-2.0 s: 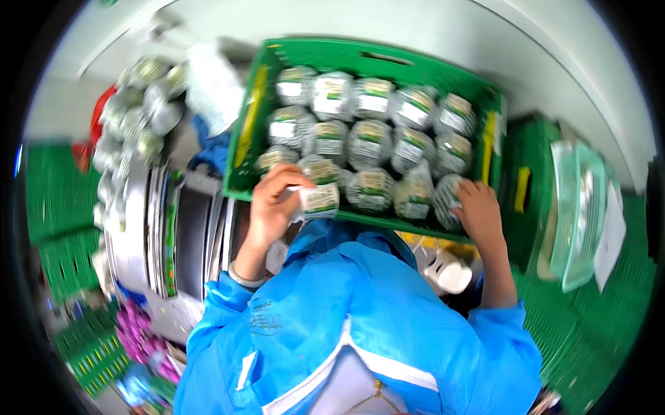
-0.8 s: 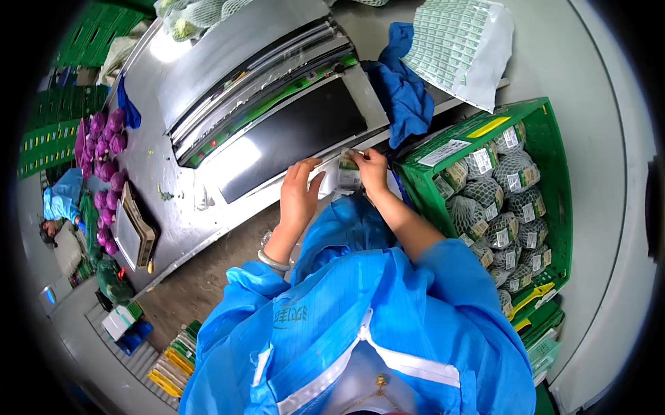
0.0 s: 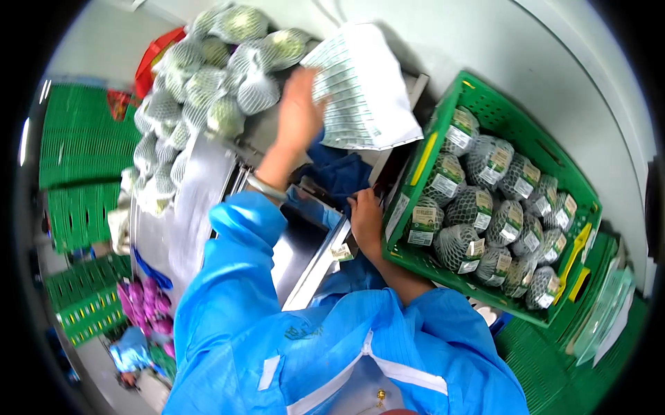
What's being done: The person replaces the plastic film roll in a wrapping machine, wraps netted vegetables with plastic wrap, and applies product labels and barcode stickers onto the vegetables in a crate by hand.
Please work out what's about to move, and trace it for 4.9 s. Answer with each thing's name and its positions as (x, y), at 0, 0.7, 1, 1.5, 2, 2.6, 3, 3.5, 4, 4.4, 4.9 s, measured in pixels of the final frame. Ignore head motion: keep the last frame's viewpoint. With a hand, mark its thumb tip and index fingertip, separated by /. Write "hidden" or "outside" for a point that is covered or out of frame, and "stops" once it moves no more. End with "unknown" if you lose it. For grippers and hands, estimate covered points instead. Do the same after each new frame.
sheet of barcode stickers: (361, 89) (324, 101) (404, 310) (458, 357) (452, 352) (437, 339) (452, 323) (474, 284) (473, 283) (483, 284) (474, 298)
left hand: (329, 98)/(319, 72) (251, 146)/(254, 113) outside outside (434, 401)/(448, 394) (432, 374)/(437, 359) (458, 344)/(461, 329) (498, 296)/(503, 277) (499, 288)/(504, 268) (511, 294)/(515, 275) (505, 280)/(502, 276)
right hand: (349, 200)/(355, 196) (336, 236)/(345, 213) (398, 317)/(425, 278) (500, 394)/(512, 379) (500, 397)/(512, 387) (503, 385)/(506, 377) (522, 365)/(532, 362) (564, 310)/(567, 304) (560, 309)/(564, 305) (561, 302)/(571, 292) (535, 330)/(540, 325)

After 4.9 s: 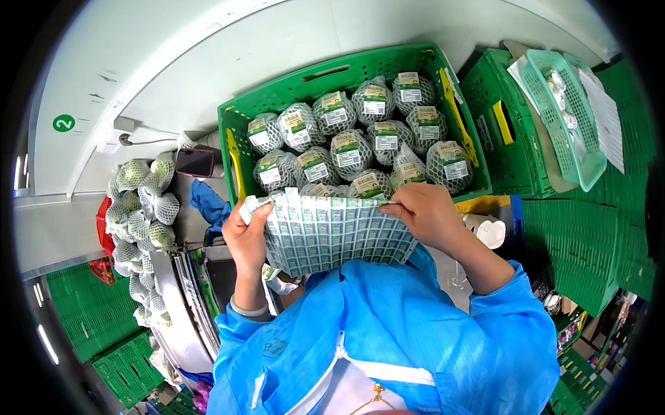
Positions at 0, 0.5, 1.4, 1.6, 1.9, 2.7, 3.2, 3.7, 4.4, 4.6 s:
sheet of barcode stickers: (332, 232) (331, 233) (331, 245) (332, 248) (326, 249) (305, 238) (297, 231) (298, 230) (292, 259) (288, 266)
left hand: (267, 205)/(264, 205) (287, 215)/(281, 210) (275, 223)/(271, 215) (273, 226)/(269, 218) (274, 227)/(270, 222) (246, 231)/(244, 229) (235, 231)/(233, 231) (234, 231)/(232, 229) (250, 235)/(252, 237) (253, 241)/(255, 240)
right hand: (383, 213)/(397, 203) (367, 218)/(359, 196) (349, 223)/(346, 189) (342, 223)/(342, 202) (344, 218)/(342, 209) (429, 96)/(432, 92) (389, 84)/(398, 75) (378, 124)/(379, 116) (297, 236)/(302, 220) (294, 242)/(296, 225)

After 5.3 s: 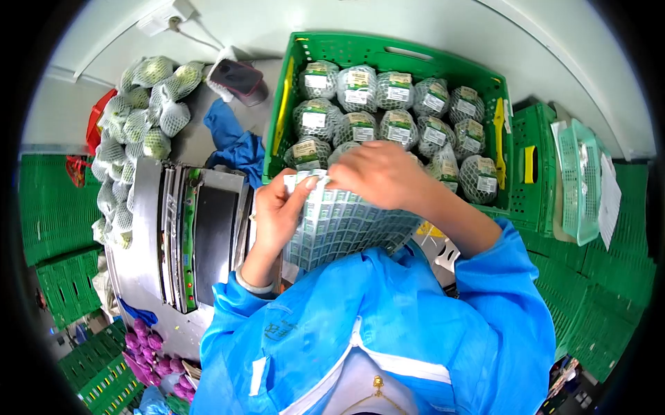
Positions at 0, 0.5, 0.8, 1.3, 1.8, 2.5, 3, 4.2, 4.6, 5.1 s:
sheet of barcode stickers: (341, 223) (288, 204) (289, 209) (287, 224) (299, 216) (299, 209) (294, 217) (298, 211) (293, 237) (309, 251)
left hand: (312, 178)/(308, 190) (217, 184)/(223, 184) (213, 189)/(218, 188) (213, 207)/(216, 212) (228, 204)/(231, 210) (257, 162)/(271, 171) (210, 202)/(224, 203) (270, 200)/(254, 170) (275, 220)/(271, 211) (309, 231)/(304, 219)
right hand: (338, 194)/(340, 174) (455, 165)/(459, 163) (448, 166)/(457, 158) (410, 138)/(418, 130) (398, 82)/(405, 73) (282, 172)/(277, 163) (359, 83)/(369, 83) (312, 185)/(319, 177) (315, 204)/(337, 203) (334, 219)/(334, 213)

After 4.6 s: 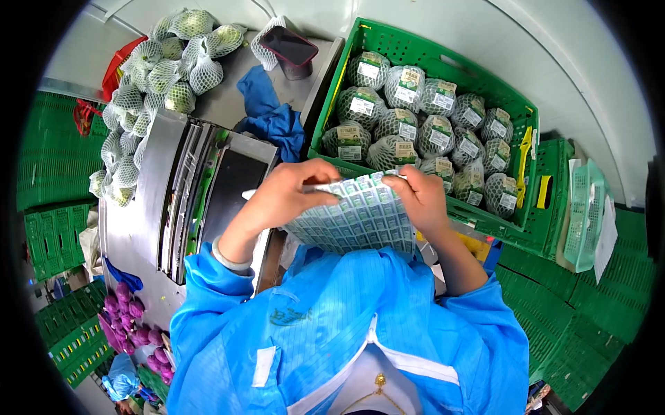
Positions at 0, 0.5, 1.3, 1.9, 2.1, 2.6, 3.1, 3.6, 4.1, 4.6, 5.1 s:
sheet of barcode stickers: (348, 215) (394, 232) (327, 193) (286, 167) (281, 154) (260, 118) (199, 69) (209, 66) (142, 87) (163, 183) (213, 158)
left hand: (334, 194)/(330, 184) (368, 211)/(366, 198) (290, 197)/(287, 188) (269, 185)/(265, 175) (266, 177)/(263, 167) (230, 144)/(226, 137) (175, 61)/(165, 46) (214, 87)/(189, 69) (120, 122)/(119, 105) (191, 229)/(183, 211) (299, 126)/(288, 97)
right hand: (379, 185)/(397, 189) (394, 203)/(397, 197) (407, 150)/(414, 144) (360, 121)/(365, 111) (371, 84)/(379, 82) (371, 60)/(376, 57) (352, 79)/(358, 58) (402, 92)/(411, 65) (398, 128)/(395, 108) (381, 132)/(373, 116) (395, 152)/(389, 126)

